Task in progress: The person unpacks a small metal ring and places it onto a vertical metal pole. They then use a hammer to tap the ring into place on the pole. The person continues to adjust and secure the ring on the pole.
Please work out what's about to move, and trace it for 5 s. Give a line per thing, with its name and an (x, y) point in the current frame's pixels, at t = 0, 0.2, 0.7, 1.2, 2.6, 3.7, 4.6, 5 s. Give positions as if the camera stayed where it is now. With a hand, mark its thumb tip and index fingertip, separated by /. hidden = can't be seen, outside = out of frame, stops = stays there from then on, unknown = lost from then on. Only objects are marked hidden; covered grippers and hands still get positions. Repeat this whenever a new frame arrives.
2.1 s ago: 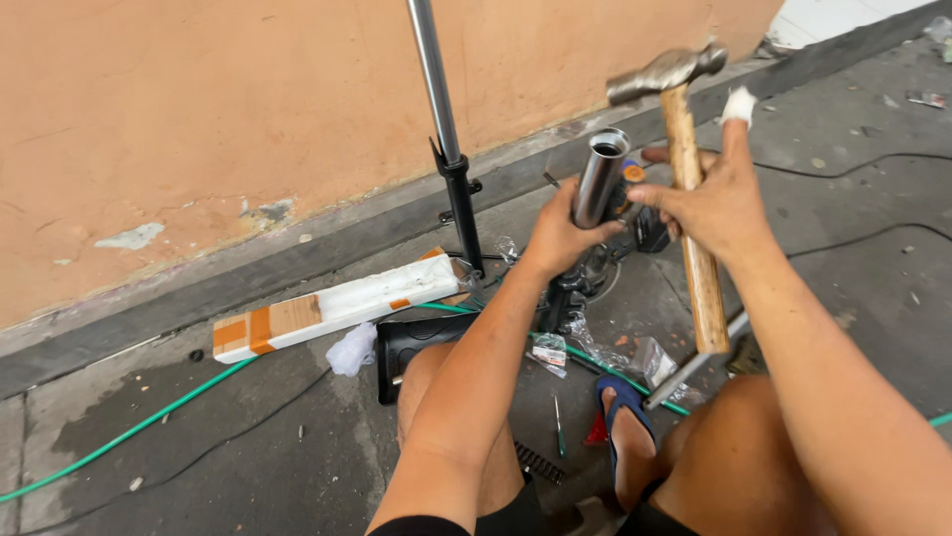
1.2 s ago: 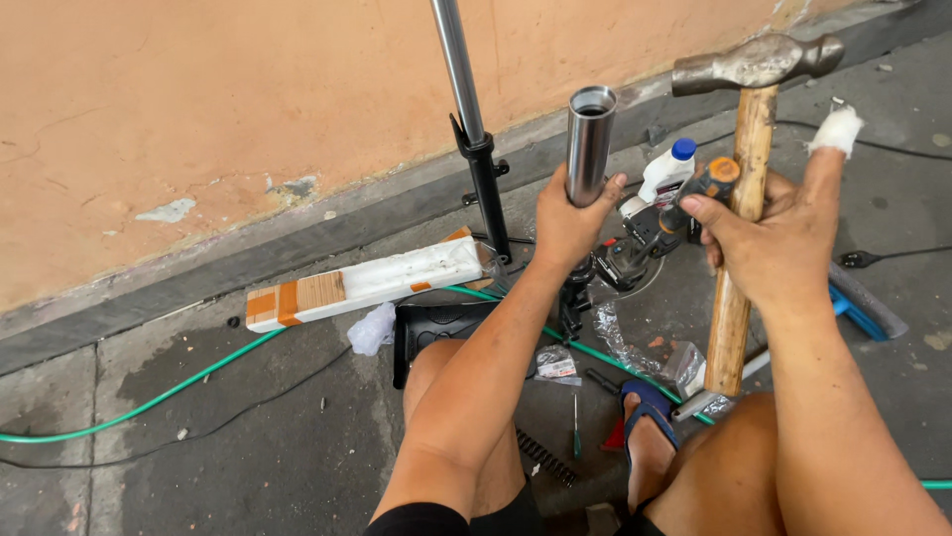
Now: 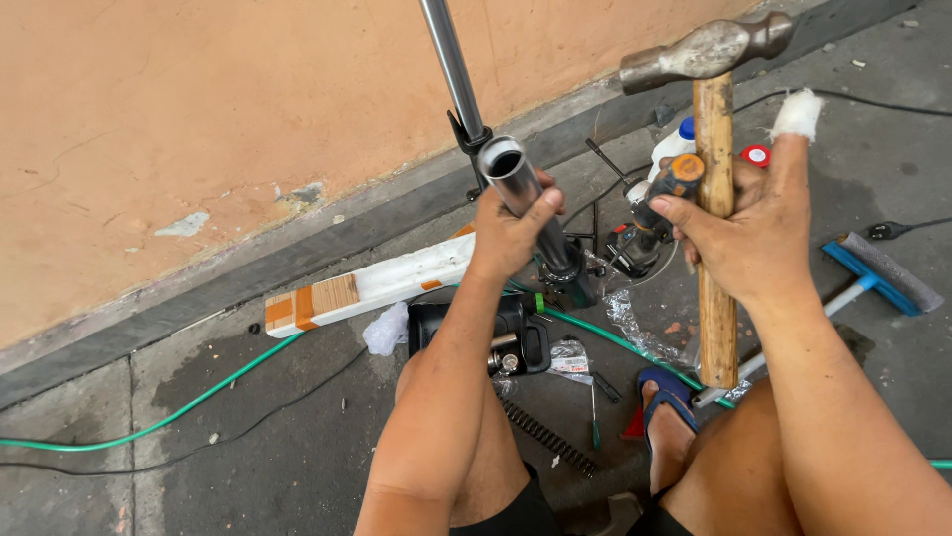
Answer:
ball-peen hammer with wooden handle: (716, 179) (731, 172) (720, 161) (673, 171) (650, 172) (682, 161) (887, 102) (829, 193)
screwdriver with orange and black handle: (653, 213) (665, 205) (648, 203) (624, 196) (607, 183) (639, 179) stops
chrome and black fork leg with open top: (541, 226) (565, 228) (590, 222) (581, 208) (573, 205) (602, 201) stops
left hand: (557, 194)/(551, 188) (593, 206)/(580, 189) (636, 209)/(607, 186) (635, 211)/(598, 163) (616, 182)/(589, 161) (656, 208)/(608, 174) (650, 207)/(606, 178) (649, 210)/(606, 181)
right hand: (658, 198)/(749, 162) (671, 186)/(773, 171) (662, 178)/(765, 167) (630, 188)/(699, 149) (617, 192)/(664, 136) (643, 182)/(702, 127) (840, 123)/(899, 85) (775, 192)/(810, 125)

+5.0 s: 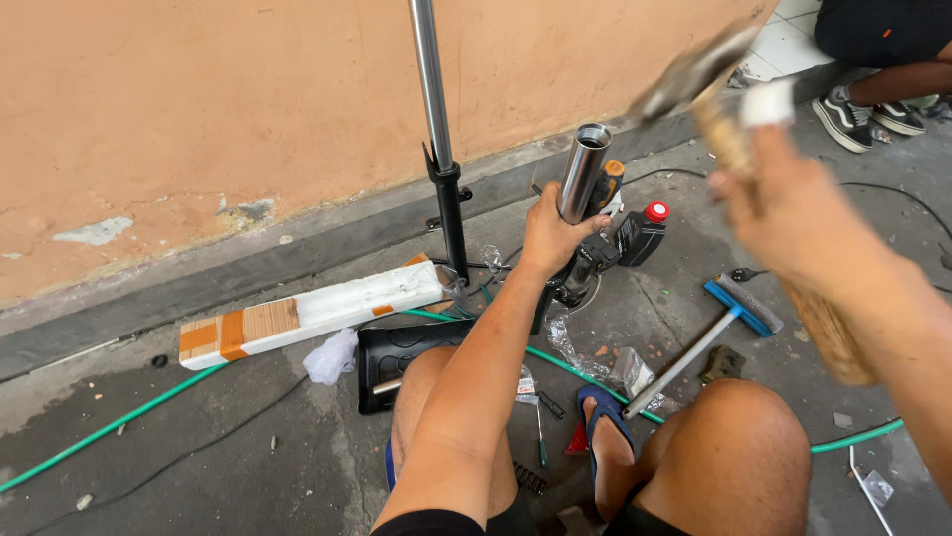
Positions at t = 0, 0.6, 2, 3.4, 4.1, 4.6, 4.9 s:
ball-peen hammer with wooden handle: (751, 186) (651, 177) (709, 143) (668, 134) (753, 124) (722, 179) (709, 164)
screwdriver with orange and black handle: (599, 197) (610, 183) (630, 175) (598, 179) (598, 185) (591, 185) (589, 182)
left hand: (607, 221)/(570, 199) (609, 216)/(578, 188) (615, 202)/(587, 191) (600, 208)/(567, 188) (599, 211)/(565, 193) stops
right hand: (720, 184)/(736, 143) (602, 195)/(655, 157) (621, 181)/(673, 159) (622, 162)/(668, 131) (731, 129)/(761, 111) (685, 186)/(706, 162) (661, 191)/(721, 144)

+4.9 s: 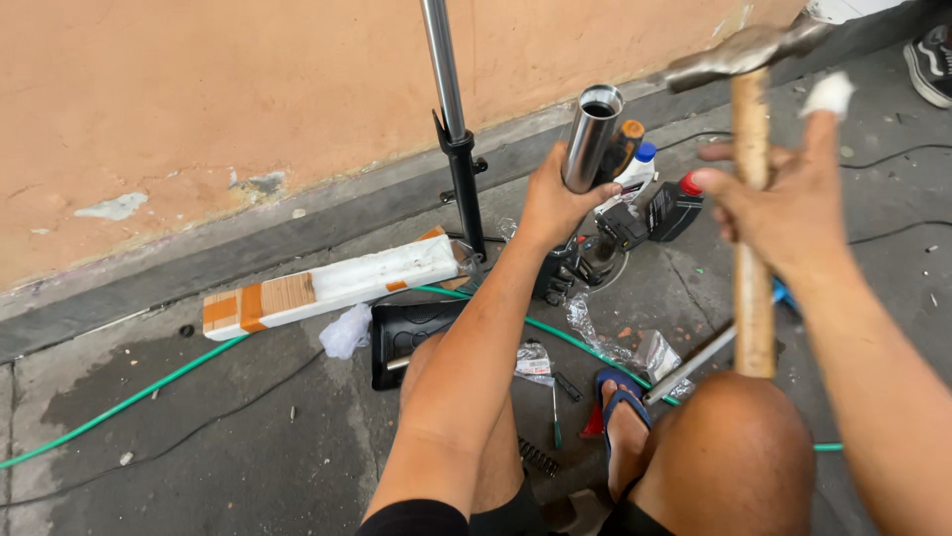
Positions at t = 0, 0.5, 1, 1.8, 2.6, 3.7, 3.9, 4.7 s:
ball-peen hammer with wooden handle: (753, 171) (752, 118) (650, 333) (586, 351) stops
screwdriver with orange and black handle: (613, 161) (687, 147) (605, 337) (570, 336) stops
chrome and black fork leg with open top: (573, 189) (570, 181) (572, 206) (578, 167) (645, 200) (621, 167) (608, 171) (617, 179)
left hand: (617, 190)/(579, 170) (617, 178)/(585, 167) (605, 211)/(582, 207) (621, 163)/(581, 168) (660, 152)/(648, 94) (621, 275)/(594, 171) (605, 237)/(576, 208) (617, 260)/(610, 204)
right hand: (697, 175)/(777, 117) (694, 134)/(802, 62) (631, 294)/(655, 297) (567, 259)/(596, 179) (584, 252)/(642, 152) (581, 204)/(638, 149) (565, 204)/(617, 151) (567, 224)/(646, 148)

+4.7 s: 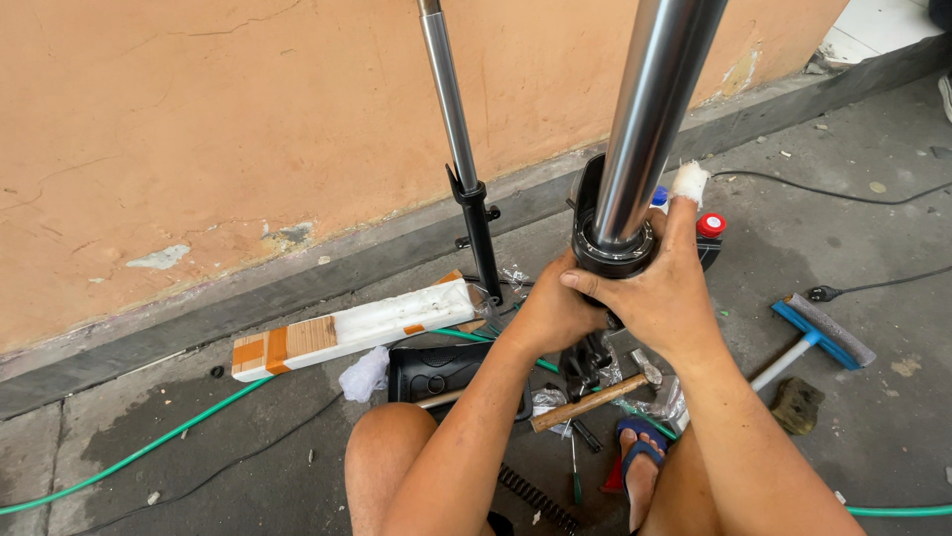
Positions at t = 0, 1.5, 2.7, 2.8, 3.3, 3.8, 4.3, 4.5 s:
chrome and black fork leg with open top: (616, 235) (638, 248) (604, 250) (601, 253) (632, 230) (625, 253) (616, 272) (613, 272)
left hand: (620, 314)/(611, 259) (626, 328)/(623, 261) (594, 308)/(595, 290) (592, 311)/(593, 293) (620, 292)/(596, 254) (645, 324)/(603, 239) (612, 316)/(581, 273) (614, 320)/(584, 276)
right hand: (567, 280)/(642, 207) (570, 308)/(651, 216) (557, 277)/(641, 216) (559, 282)/(639, 220) (592, 233)/(673, 190) (588, 222)/(630, 204) (585, 240)/(599, 268) (572, 252)/(585, 279)

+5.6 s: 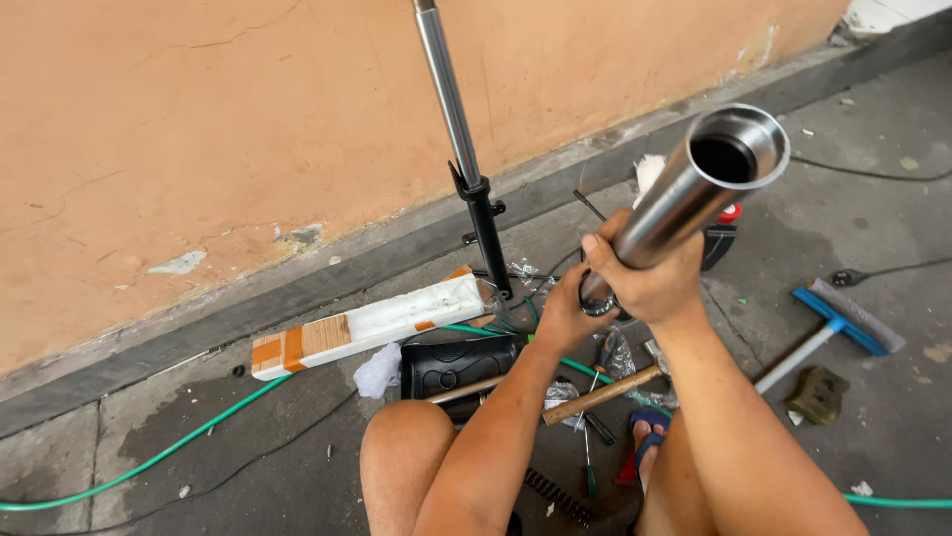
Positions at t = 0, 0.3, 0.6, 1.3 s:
chrome and black fork leg with open top: (625, 258) (607, 236) (594, 238) (580, 227)
left hand: (621, 315)/(593, 265) (615, 316)/(587, 273) (622, 253)/(603, 232) (580, 241)/(575, 226)
right hand: (588, 232)/(600, 253) (576, 208)/(602, 200) (573, 176)/(658, 105) (570, 218)/(588, 202)

